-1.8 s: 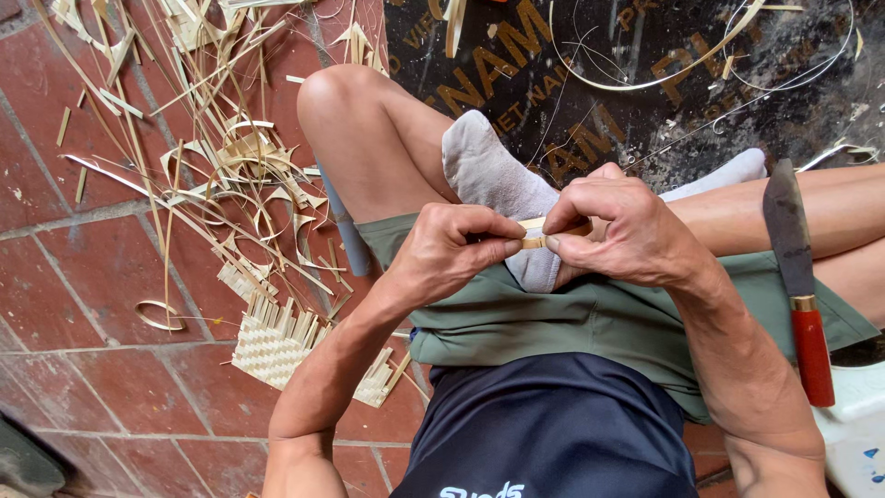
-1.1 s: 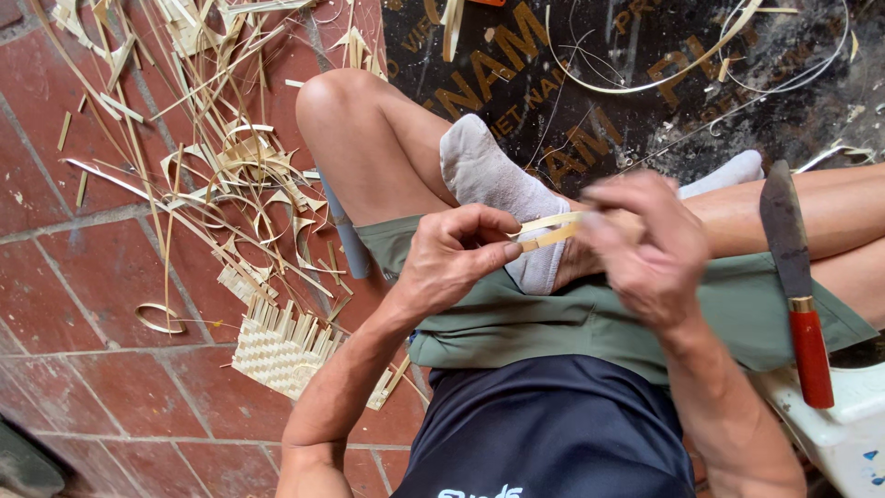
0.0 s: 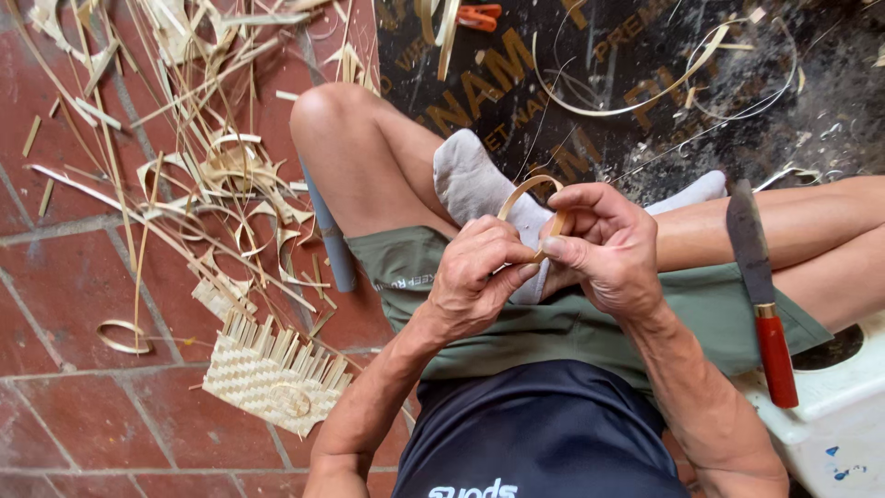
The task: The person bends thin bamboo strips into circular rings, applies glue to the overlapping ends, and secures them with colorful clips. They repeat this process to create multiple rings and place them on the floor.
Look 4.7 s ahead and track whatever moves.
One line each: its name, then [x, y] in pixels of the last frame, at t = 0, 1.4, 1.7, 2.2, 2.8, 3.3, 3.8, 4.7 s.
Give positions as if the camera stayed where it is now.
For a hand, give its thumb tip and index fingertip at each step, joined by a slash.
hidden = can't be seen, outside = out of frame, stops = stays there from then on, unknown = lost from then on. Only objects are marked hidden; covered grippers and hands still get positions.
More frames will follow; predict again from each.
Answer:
tan bamboo strip ring: [534, 217] [502, 187] [502, 183] [489, 180] [489, 173] [528, 177] [541, 184] [557, 191]
glue bottle with red cap: hidden hidden hidden outside [623, 19] [667, 226] [679, 237] [690, 237]
left hand: [536, 272]/[529, 261] [517, 242]/[511, 218] [513, 233]/[511, 210] [501, 216]/[503, 194] [508, 216]/[506, 187] [543, 232]/[544, 196] [556, 243]/[559, 203] [568, 245]/[570, 210]
right hand: [554, 241]/[558, 199] [525, 231]/[547, 180] [524, 219]/[543, 176] outside [610, 47]/[622, 8] [658, 248]/[666, 190] [672, 254]/[666, 194] [688, 254]/[686, 198]

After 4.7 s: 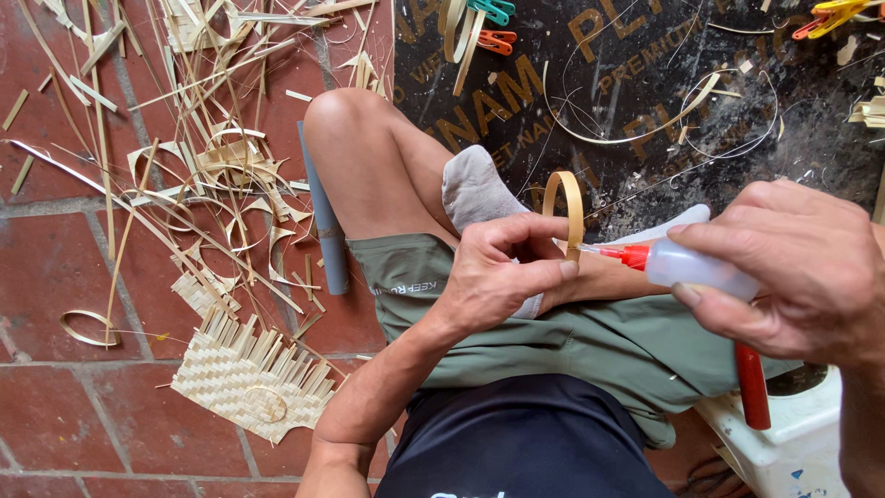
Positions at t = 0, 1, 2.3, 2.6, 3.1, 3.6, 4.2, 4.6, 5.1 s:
tan bamboo strip ring: [563, 214] [549, 212] [573, 217] [571, 210] [631, 217] [611, 218] [605, 202] [606, 236] [587, 296]
glue bottle with red cap: [690, 267] [644, 24] [648, 9] stops
purple clip: hidden outside outside outside [709, 262] [666, 262] [660, 235] [681, 220] [612, 241]
left hand: [570, 267]/[573, 233] [544, 243]/[548, 214] [566, 244]/[571, 218] [570, 241]/[573, 214] [625, 272]/[634, 238] [611, 272]/[621, 236] [609, 253]/[608, 210] [609, 250]/[624, 208] [578, 277]/[604, 243]
right hand: [684, 283]/[686, 231] [610, 55]/outside outside outside [711, 268]/[715, 243] [675, 265]/[675, 238] [607, 282]/[632, 244] [635, 266]/[647, 249] [634, 266]/[615, 254]

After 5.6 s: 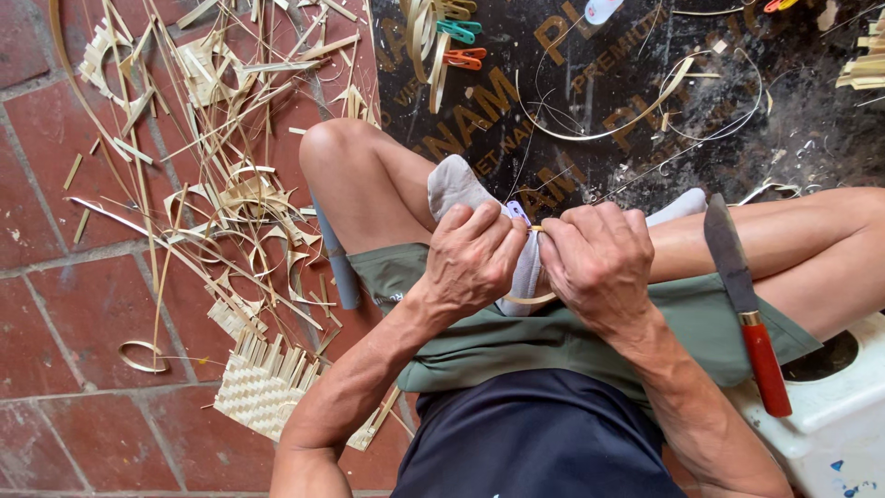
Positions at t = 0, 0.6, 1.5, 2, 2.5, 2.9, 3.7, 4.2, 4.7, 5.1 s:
tan bamboo strip ring: [535, 266] [524, 265] [525, 233] [523, 228] [521, 230] [522, 243] [505, 220] [479, 125] [447, 84] [439, 85]
purple clip: [517, 214] [516, 209] [510, 186] [507, 174] [498, 172] [508, 185] [512, 186] [503, 102] [474, 75] [468, 73]
left hand: [519, 238]/[521, 220] [515, 229]/[514, 217] [514, 208]/[513, 195] [518, 198]/[512, 186] [507, 196]/[501, 182] [508, 225]/[516, 201] [505, 196]/[507, 186] [442, 162]/[445, 145] [437, 184]/[444, 177] [443, 193]/[443, 193]
right hand: [539, 236]/[544, 219] [537, 227]/[547, 228] [541, 224]/[548, 193] [561, 218]/[560, 183] [565, 223]/[591, 171] [581, 235]/[609, 170] [540, 203]/[540, 186] [531, 117]/[530, 107] [490, 83]/[492, 81] [570, 130]/[583, 134]

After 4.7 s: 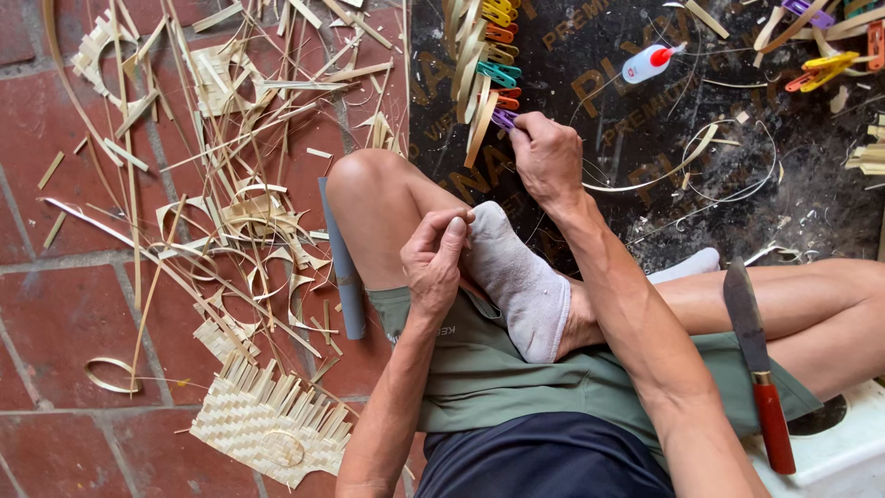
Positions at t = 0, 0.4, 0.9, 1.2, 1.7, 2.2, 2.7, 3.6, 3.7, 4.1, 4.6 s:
pale bamboo strip ring: [647, 183] [639, 197] [594, 273] [632, 318] [602, 304] [556, 303] [555, 306] [564, 295] [562, 294] [561, 296] [553, 279]
left hand: [460, 223]/[466, 215] [462, 230]/[461, 229] [467, 234]/[482, 215] [473, 242]/[488, 234] [490, 267]/[497, 261] [525, 297]/[532, 287] [529, 307]/[531, 300] [526, 304]/[530, 304] [528, 306]/[530, 302] [538, 315]/[538, 300] [533, 310]/[537, 284]
right hand: [514, 124]/[515, 122] [587, 178]/[599, 183] [590, 268]/[582, 255] [654, 256]/[656, 253] [653, 251]/[643, 230] [562, 298]/[559, 277] [562, 305]/[555, 280] [557, 307]/[578, 293] [551, 299]/[574, 289] [558, 293]/[579, 283] [548, 292]/[567, 279]

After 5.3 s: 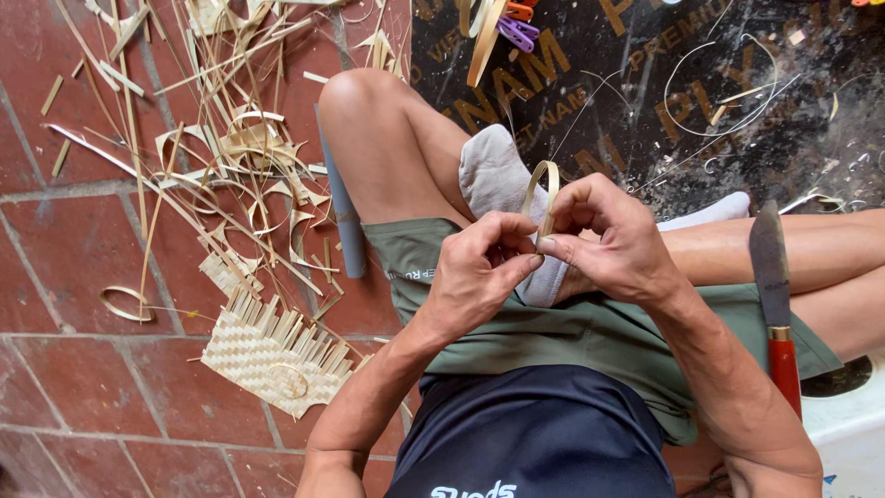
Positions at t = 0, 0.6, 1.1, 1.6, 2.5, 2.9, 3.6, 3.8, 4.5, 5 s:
pale bamboo strip ring: [541, 202] [540, 189] [520, 180] [555, 162] [603, 172] [616, 172] [547, 175] [543, 176] [582, 184] [599, 191]
glue bottle with red cap: outside outside outside [690, 203] [744, 230] [754, 218] outside [673, 3] outside outside
left hand: [537, 259]/[534, 230] [543, 234]/[545, 206] [532, 214]/[531, 183] [567, 209]/[566, 170] [614, 227]/[618, 184] [613, 221]/[621, 183] [535, 207]/[540, 171] [527, 207]/[530, 168] [563, 209]/[570, 170] [582, 213]/[592, 178]
right hand: [547, 242]/[557, 216] [681, 59]/[701, 41] outside [666, 225]/[699, 173] [730, 258]/[744, 195] [724, 247]/[750, 182] [628, 6]/outside [622, 17]/outside outside outside

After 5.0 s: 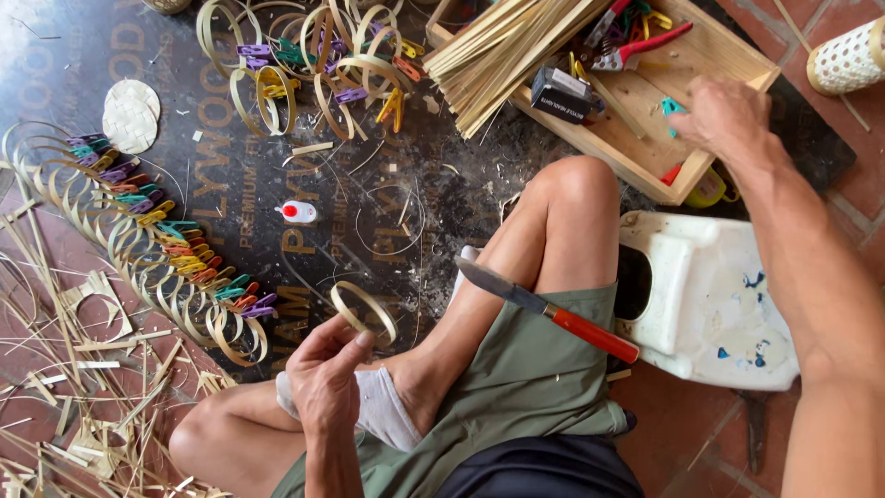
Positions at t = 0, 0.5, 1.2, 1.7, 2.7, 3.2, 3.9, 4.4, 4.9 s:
pale bamboo strip ring: [364, 313] [408, 290] [416, 302] [408, 318] [386, 398] [372, 371] [355, 367] [366, 338] [285, 304]
teal clip: [672, 115] [522, 212] [441, 326] [442, 341] [351, 356] [327, 340] [304, 345] [341, 322] [285, 285]
left hand: [364, 335]/[354, 310] [419, 318]/[412, 292] [435, 340]/[435, 315] [395, 348]/[401, 310] [374, 394]/[360, 367] [357, 368]/[332, 349] [324, 358]/[311, 352] [333, 338]/[323, 327] [291, 376]/[279, 362]
right hand: [682, 117]/[700, 115] [558, 217]/[535, 199] [474, 318]/[444, 305] [472, 329]/[445, 305] [397, 291]/[403, 299] [374, 338]/[382, 339] [366, 326]/[351, 315] [373, 316]/[367, 308] [297, 281]/[302, 278]

